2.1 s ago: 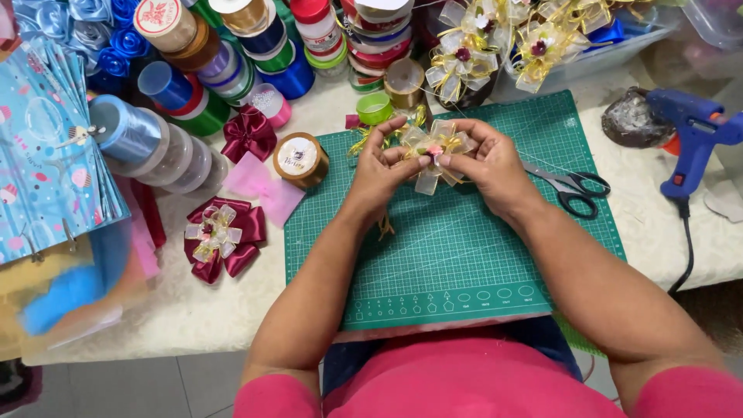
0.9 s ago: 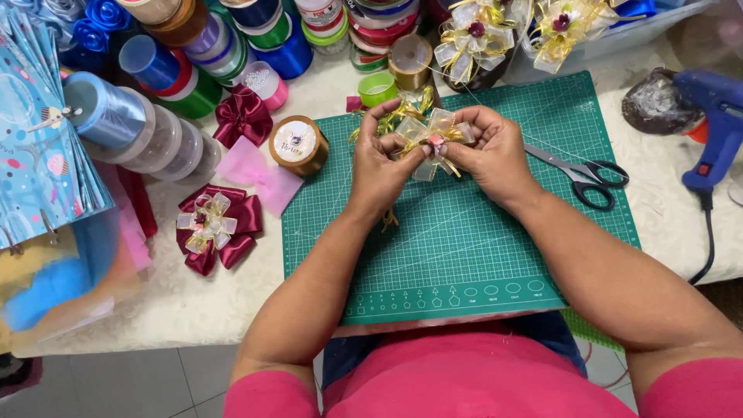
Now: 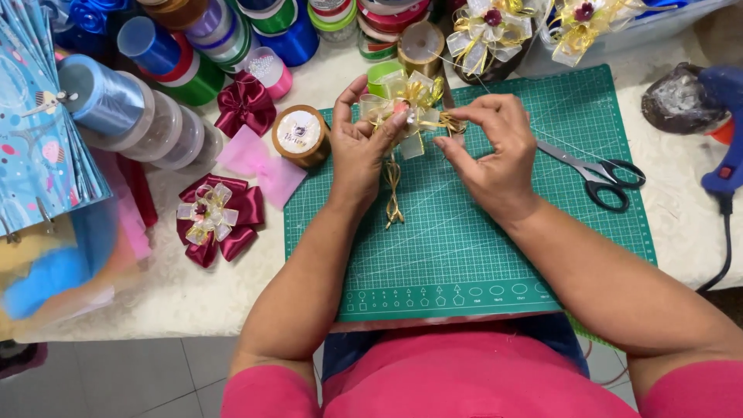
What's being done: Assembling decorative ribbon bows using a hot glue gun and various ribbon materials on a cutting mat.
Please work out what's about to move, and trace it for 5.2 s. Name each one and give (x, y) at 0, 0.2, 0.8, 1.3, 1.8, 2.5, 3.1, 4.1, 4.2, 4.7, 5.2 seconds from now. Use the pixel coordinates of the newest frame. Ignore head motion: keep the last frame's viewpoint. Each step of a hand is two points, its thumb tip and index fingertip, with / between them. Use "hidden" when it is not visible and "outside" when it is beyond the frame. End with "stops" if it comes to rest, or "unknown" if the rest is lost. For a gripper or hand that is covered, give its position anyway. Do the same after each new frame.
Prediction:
ivory and gold bow with pink flower: (405, 111) (411, 112) (411, 115) (408, 115) (409, 115) (431, 124) (433, 126) (438, 128) (438, 129) (438, 128) (432, 126)
left hand: (403, 114)/(363, 76) (408, 119)/(370, 77) (406, 118)/(376, 84) (400, 118)/(373, 81) (404, 118)/(370, 77) (435, 136)/(398, 85) (434, 140)/(399, 82) (437, 142)/(405, 83) (439, 143)/(406, 82) (437, 144)/(411, 81) (435, 140)/(386, 78)
right hand: (438, 134)/(451, 115) (444, 129)/(450, 128) (418, 157)/(423, 161) (451, 133)/(443, 138) (438, 138)/(442, 146) (441, 134)/(450, 103) (439, 135)/(452, 97) (438, 138)/(454, 110) (438, 138)/(455, 110) (440, 139)/(456, 109) (433, 138)/(446, 112)

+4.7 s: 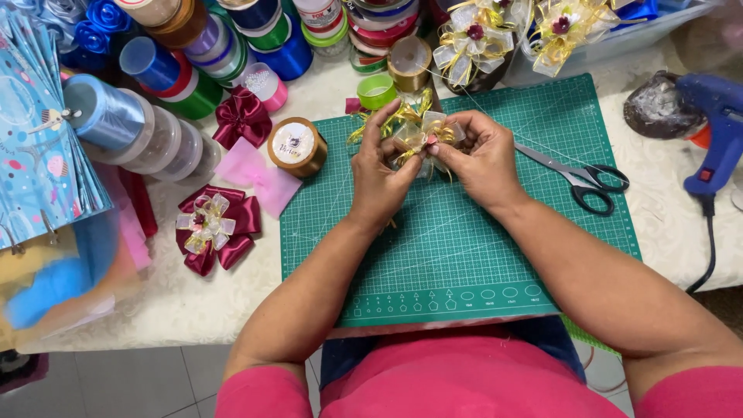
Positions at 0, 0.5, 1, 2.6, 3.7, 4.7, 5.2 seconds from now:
ivory and gold bow with pink flower: (426, 138) (420, 136) (419, 137) hidden outside outside outside
ivory and gold bow with maroon rose: (562, 27) (562, 27) (562, 27) (562, 27) (562, 27) (562, 27) outside
left hand: (425, 153)/(398, 94) (423, 149)/(375, 92) (423, 153)/(379, 92) (416, 93)/(408, 54) (481, 122)/(504, 62) (526, 85)/(594, 20) (389, 150)/(381, 94)

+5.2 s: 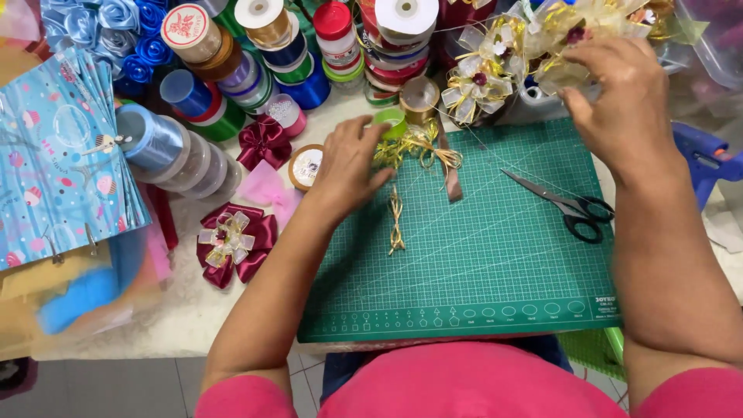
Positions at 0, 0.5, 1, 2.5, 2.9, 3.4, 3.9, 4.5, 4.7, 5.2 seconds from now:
ivory and gold bow with maroon rose: (575, 41) (545, 37) (552, 68) stops
lime green ribbon spool: (390, 122) (390, 122) (390, 122) (390, 122) (390, 145) (400, 143) (264, 12) (260, 0) stops
bunch of gold twist ties: (401, 149) (401, 149) (401, 149) (415, 169) (391, 176) (348, 75) (350, 110) (340, 102) stops
small gold cord bundle: (396, 221) (396, 221) (396, 221) (413, 215) (388, 226) (358, 124) (368, 144) (370, 138) stops
looped gold cord bow: (441, 154) (441, 154) (441, 154) (437, 193) (435, 198) stops
left hand: (397, 176)/(391, 126) (401, 213)/(404, 160) (401, 222)/(394, 152) (410, 180)/(409, 173) (387, 190)/(390, 175) (342, 97)/(338, 88) (357, 120)/(344, 89) (382, 144)/(380, 125) (425, 166)/(422, 151) (428, 112)/(423, 101)
right hand: (560, 86)/(566, 49) (553, 32)/(546, 21) (544, 80)/outside (478, 116)/(473, 85) (416, 159)/(404, 148) (408, 161)/(406, 152) (282, 26)/(294, 29) (434, 53)/(433, 33) (543, 90)/(554, 54) (468, 164)/(461, 148)

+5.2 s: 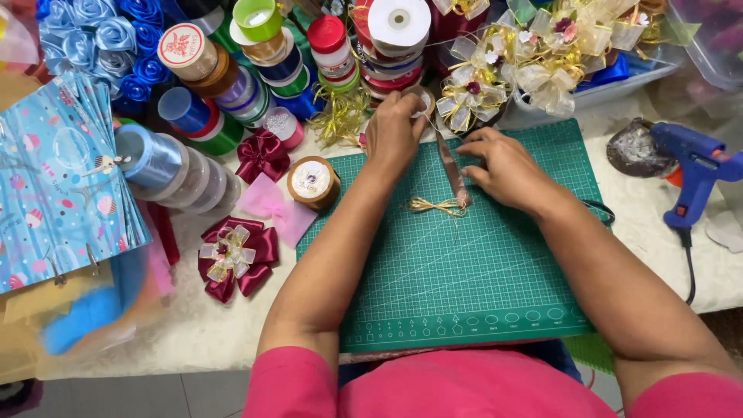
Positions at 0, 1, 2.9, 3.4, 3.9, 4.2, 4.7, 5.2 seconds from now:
gold ribbon spool: (419, 107) (414, 108) (418, 105) (418, 105) (414, 112) (414, 111) (362, 141) (305, 178)
left hand: (424, 121)/(419, 110) (403, 110)/(403, 118) unknown
right hand: (466, 172)/(458, 155) (681, 213)/(656, 199) (507, 257)/(499, 245) (507, 257)/(499, 247) (506, 258)/(498, 247) (507, 256)/(498, 247) (510, 249)/(500, 244) (508, 248)/(498, 244)

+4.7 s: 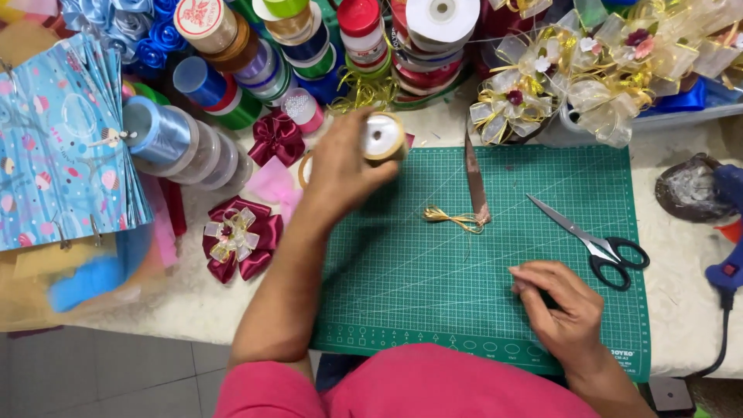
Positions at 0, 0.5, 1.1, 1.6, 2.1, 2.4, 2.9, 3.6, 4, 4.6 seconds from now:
white and gold bow with maroon rose: (513, 98) (513, 98) (513, 98) (513, 98) (513, 98) (513, 98) (518, 91) (558, 53) outside outside
gold ribbon spool: (382, 137) (317, 168) (272, 123) outside outside (181, 4) stops
left hand: (398, 166)/(375, 111) (327, 195)/(316, 139) (290, 148)/(261, 93) (202, 11)/outside (232, 17)/outside (236, 19)/outside (478, 170)/(450, 100) (521, 143)/(500, 85) (516, 148)/(492, 85) (491, 159)/(493, 85)
right hand: (522, 278)/(512, 271) (520, 276)/(510, 270) (515, 282)/(507, 271) (516, 281)/(507, 270) (515, 274)/(505, 261) (510, 211)/(506, 181) (509, 122)/(507, 113) (542, 84)/(540, 91) outside (592, 46)/(605, 5)

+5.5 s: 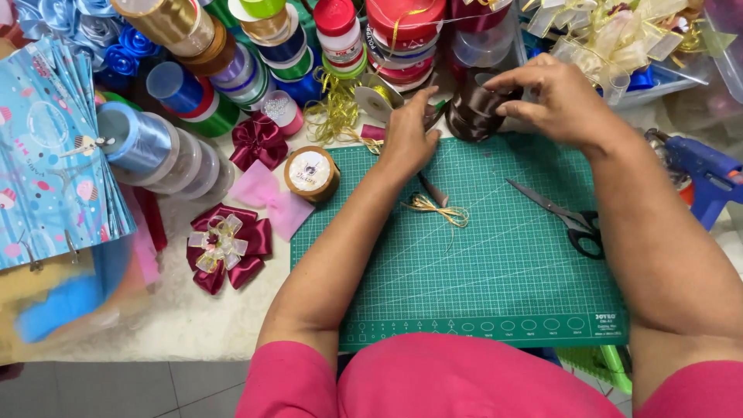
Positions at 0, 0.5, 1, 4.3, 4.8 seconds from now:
wide dark brown ribbon spool: (485, 93) (496, 67) (499, 36) (559, 176) (552, 157)
left hand: (434, 131)/(436, 85) (452, 81)/(452, 56) (462, 44)/(467, 12) unknown
right hand: (504, 112)/(489, 86) (507, 99)/(496, 64) (480, 89)/outside (565, 175)/(580, 141) (461, 196)/(477, 149)

